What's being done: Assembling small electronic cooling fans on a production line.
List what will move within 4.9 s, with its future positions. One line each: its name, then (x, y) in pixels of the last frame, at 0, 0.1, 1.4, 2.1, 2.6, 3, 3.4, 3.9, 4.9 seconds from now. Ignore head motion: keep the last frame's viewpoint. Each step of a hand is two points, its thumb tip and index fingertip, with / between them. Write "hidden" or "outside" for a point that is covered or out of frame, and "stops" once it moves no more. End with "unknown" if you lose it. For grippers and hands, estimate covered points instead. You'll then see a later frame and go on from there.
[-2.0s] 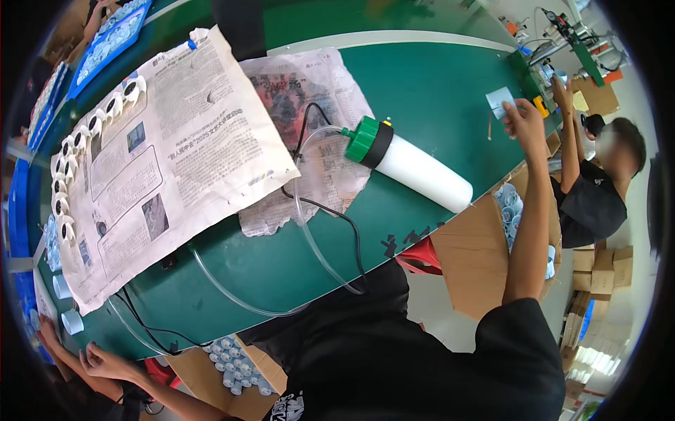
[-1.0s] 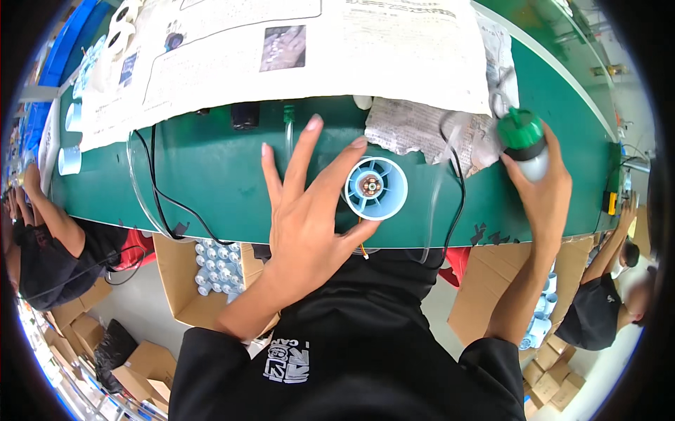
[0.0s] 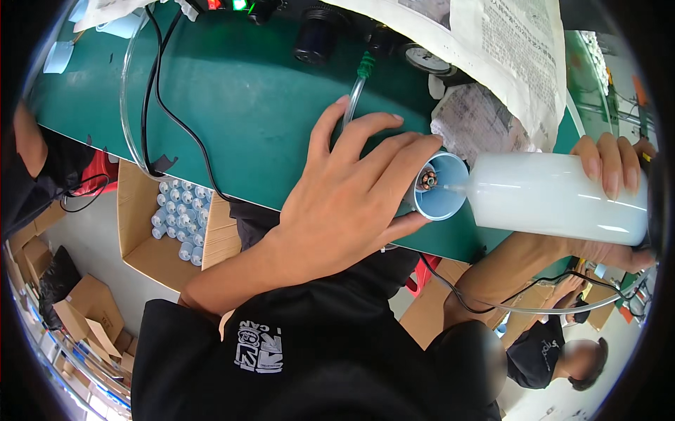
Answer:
white glue bottle with green cap: (564, 196) (564, 194) (556, 208) (552, 211) (589, 280) (538, 189) (530, 224) stops
light blue fan housing: (438, 186) (438, 186) (438, 181) (435, 184) (429, 192) (437, 191) (434, 176) (428, 174) (428, 181)
right hand: (637, 284)/(642, 156) (637, 283)/(640, 155) (635, 250)/(622, 167) (636, 234)/(618, 170) (625, 293)/(619, 249) (523, 185)/(559, 176) (493, 41)/outside outside (451, 189)/(454, 189)

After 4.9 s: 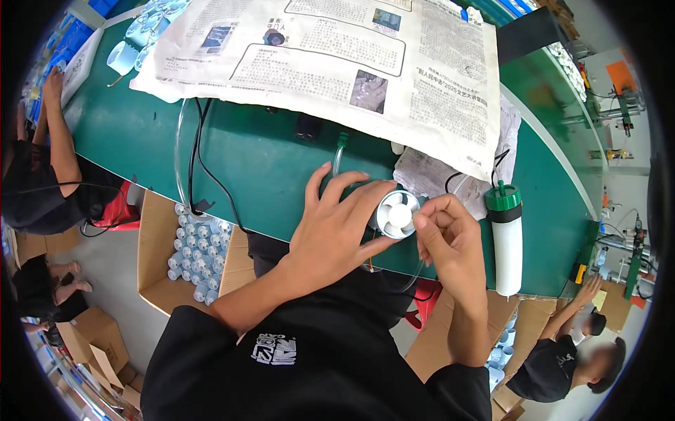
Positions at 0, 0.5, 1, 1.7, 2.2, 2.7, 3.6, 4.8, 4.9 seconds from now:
white glue bottle with green cap: (507, 238) (507, 238) (507, 238) (507, 238) (507, 238) (507, 238) (507, 238) (563, 259) (578, 275)
light blue fan housing: (398, 215) (396, 214) (390, 210) (108, 132) (114, 96) (103, 108) (112, 84) stops
light blue fan housing: hidden hidden hidden hidden hidden (581, 247) (566, 256) (403, 217) (402, 217)
white fan impeller: (398, 215) (393, 213) (389, 209) (101, 133) (110, 94) hidden hidden hidden hidden
left hand: (388, 239)/(388, 186) (382, 237)/(388, 187) (383, 235)/(392, 196) (126, 132)/(84, 136) (131, 96)/(106, 106) (116, 113)/(100, 107) (109, 139)/(98, 133) (392, 241)/(402, 187) (393, 242)/(404, 189)
right hand: (413, 218)/(418, 218) (408, 208)/(418, 226) (489, 233)/(472, 255) (489, 215)/(474, 240) (476, 211)/(464, 233) (451, 212)/(450, 226) (567, 255)/(568, 257) (555, 255)/(573, 231) (600, 291)/(606, 241)

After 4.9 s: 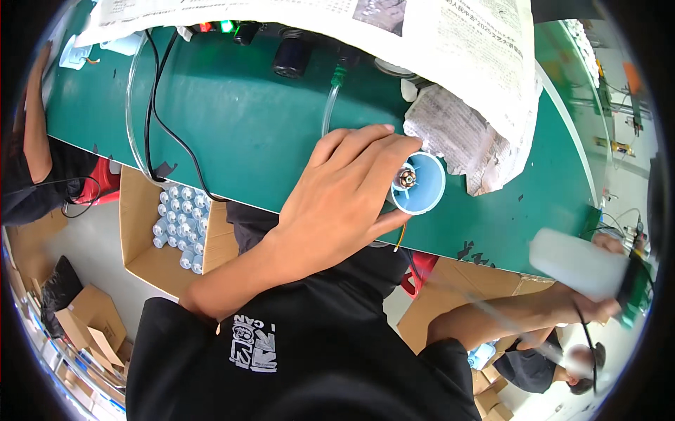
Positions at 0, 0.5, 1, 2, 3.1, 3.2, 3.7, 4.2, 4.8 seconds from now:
white glue bottle with green cap: (589, 268) (559, 202) (544, 190) (539, 194) (537, 180) (536, 180) (539, 204) stops
left hand: (397, 210)/(417, 147) (395, 214)/(417, 145) (397, 216)/(418, 146) (399, 214)/(419, 145) (388, 209)/(397, 148) (392, 215)/(402, 151) unknown
right hand: (610, 293)/(619, 239) (631, 285)/(638, 188) (622, 293)/(625, 182) (620, 305)/(632, 195) (504, 168)/(543, 153) (509, 176)/(545, 155) (534, 177)/(569, 156) outside outside

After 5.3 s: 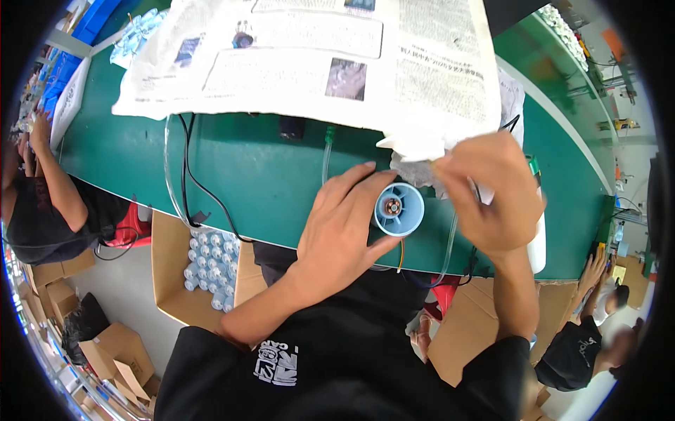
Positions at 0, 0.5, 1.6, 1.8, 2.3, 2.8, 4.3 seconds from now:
light blue fan housing: (399, 209) (400, 212) (405, 212) (406, 212) (408, 210) (409, 211) (377, 208)
white fan impeller: (413, 145) (400, 212) (403, 213) (404, 212) (404, 210) (405, 212) (380, 206)
left hand: (393, 230)/(388, 175) (393, 238)/(392, 177) (394, 237)/(396, 180) (395, 239)/(399, 179) (396, 237)/(398, 179) (399, 239)/(401, 181) (382, 229)/(382, 197)
right hand: (440, 177)/(448, 176) (416, 203)/(423, 202) (413, 223)/(413, 208) (417, 223)/(414, 205) (417, 215)/(417, 195) (417, 206)/(423, 199) (507, 218)/(487, 248)

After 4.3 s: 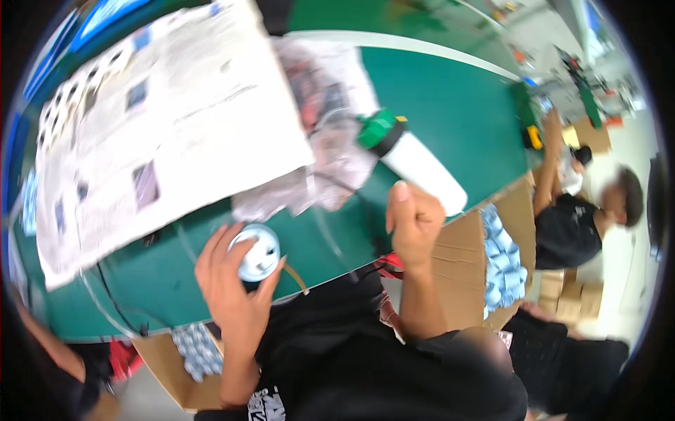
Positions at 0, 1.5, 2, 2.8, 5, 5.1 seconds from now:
white glue bottle with green cap: (413, 162) (413, 162) (413, 162) (413, 162) (390, 158) (389, 159)
light blue fan housing: (255, 253) (40, 262) (37, 262) (37, 262) hidden hidden
light blue fan housing: hidden hidden (514, 127) (514, 127) (255, 261) (255, 260)
white fan impeller: (256, 250) (37, 262) (28, 271) hidden hidden hidden
left hand: (278, 262)/(254, 241) (44, 254)/(36, 267) (47, 281)/(36, 281) (191, 275)/(199, 275) (293, 266)/(263, 223) (294, 266)/(264, 223)
right hand: (391, 188)/(390, 225) (410, 186)/(406, 216) (406, 195)/(398, 222) (515, 121)/(525, 114) (559, 114)/(407, 17) (541, 149)/(408, 35)

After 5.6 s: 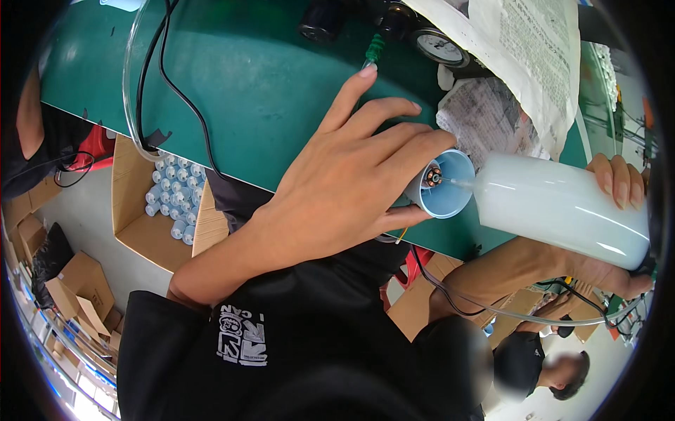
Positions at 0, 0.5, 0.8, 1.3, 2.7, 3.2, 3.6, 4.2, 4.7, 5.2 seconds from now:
white glue bottle with green cap: (570, 208) (567, 216) hidden hidden (548, 204) (543, 235) stops
white fan impeller: hidden hidden hidden hidden hidden hidden hidden (533, 11) (451, 182) (436, 177)
right hand: (630, 307)/(644, 195) (625, 328)/(650, 227) unknown

